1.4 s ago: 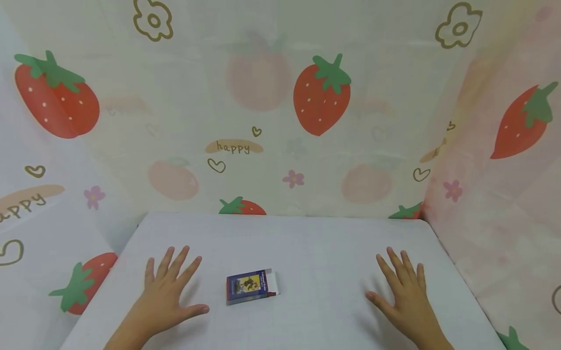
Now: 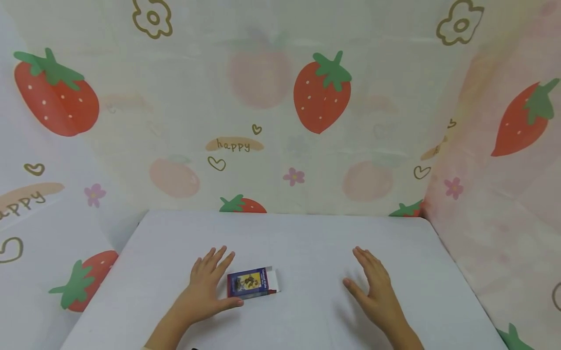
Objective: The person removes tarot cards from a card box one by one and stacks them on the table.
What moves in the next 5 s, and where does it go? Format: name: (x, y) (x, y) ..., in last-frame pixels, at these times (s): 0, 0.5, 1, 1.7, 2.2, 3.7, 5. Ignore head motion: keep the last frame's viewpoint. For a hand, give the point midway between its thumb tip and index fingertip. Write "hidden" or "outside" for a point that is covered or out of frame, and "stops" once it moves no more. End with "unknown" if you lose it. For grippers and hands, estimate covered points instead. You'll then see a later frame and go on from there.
left hand: (239, 270) (245, 270) (246, 271) (245, 275) (244, 276) (243, 282) (244, 282)
right hand: (340, 259) (331, 259) (319, 261) (306, 263) (296, 264) (271, 271) (267, 275)

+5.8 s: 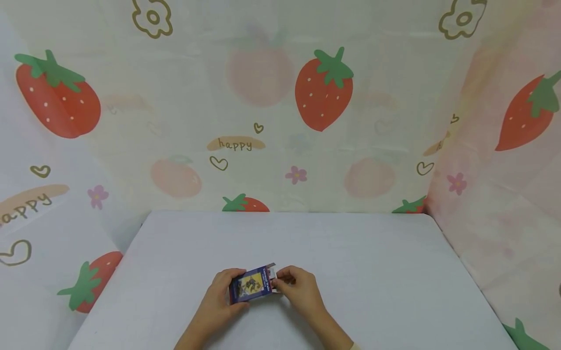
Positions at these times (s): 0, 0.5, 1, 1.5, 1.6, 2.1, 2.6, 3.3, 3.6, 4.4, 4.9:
tarot card with colorful illustration: (273, 277) (274, 277) (276, 275) (278, 274) (279, 274) (283, 272) (289, 268) (302, 262) (307, 261) (311, 259) (311, 260)
right hand: (271, 272) (274, 267) (279, 263) (287, 260) (288, 259) (295, 256) (303, 252) (311, 243) (314, 240) (312, 235) (308, 235)

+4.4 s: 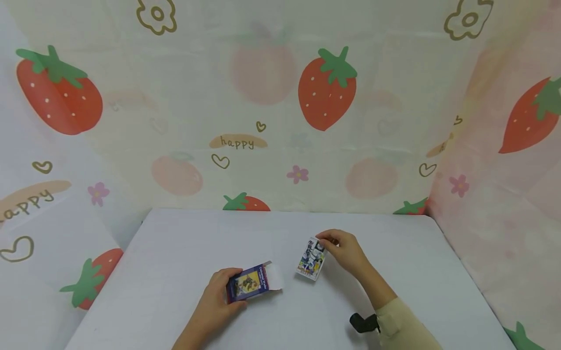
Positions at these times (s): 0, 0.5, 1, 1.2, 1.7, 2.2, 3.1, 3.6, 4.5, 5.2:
right hand: (313, 235) (308, 235) (308, 236) (307, 235) (305, 235) (305, 236) (303, 238) stops

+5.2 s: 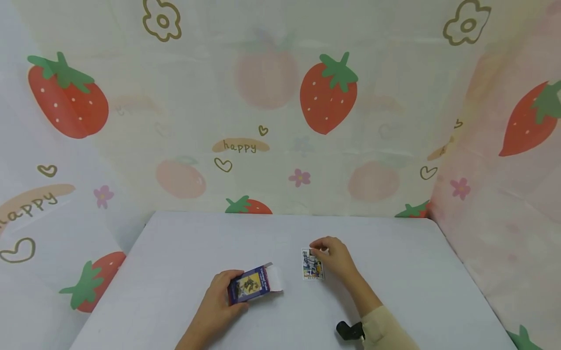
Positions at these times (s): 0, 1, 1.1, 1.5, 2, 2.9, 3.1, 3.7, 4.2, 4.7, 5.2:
right hand: (306, 244) (289, 260) (287, 261) (281, 266) (276, 271) (271, 277) (271, 278) (273, 277) (276, 275) (278, 270) (282, 266)

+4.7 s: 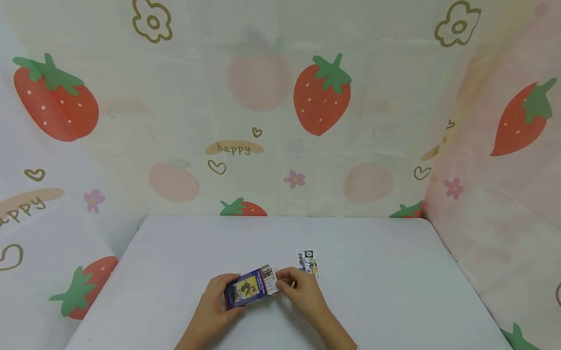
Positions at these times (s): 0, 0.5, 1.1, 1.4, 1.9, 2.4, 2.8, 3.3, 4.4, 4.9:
white card with text and yellow band: (269, 280) (270, 278) (274, 275) (275, 273) (280, 270) (286, 266) (296, 263) (303, 261) stops
right hand: (274, 272) (277, 269) (283, 264) (287, 262) (293, 256) (301, 249) (307, 244) stops

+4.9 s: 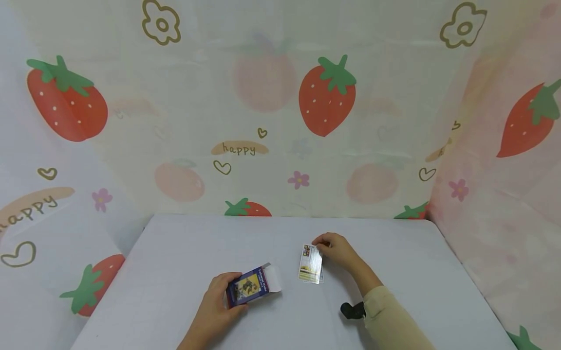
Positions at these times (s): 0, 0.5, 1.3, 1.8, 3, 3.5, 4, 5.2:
right hand: (310, 241) (309, 242) (308, 243) (308, 243) (303, 245) (297, 254) (289, 262) (273, 277)

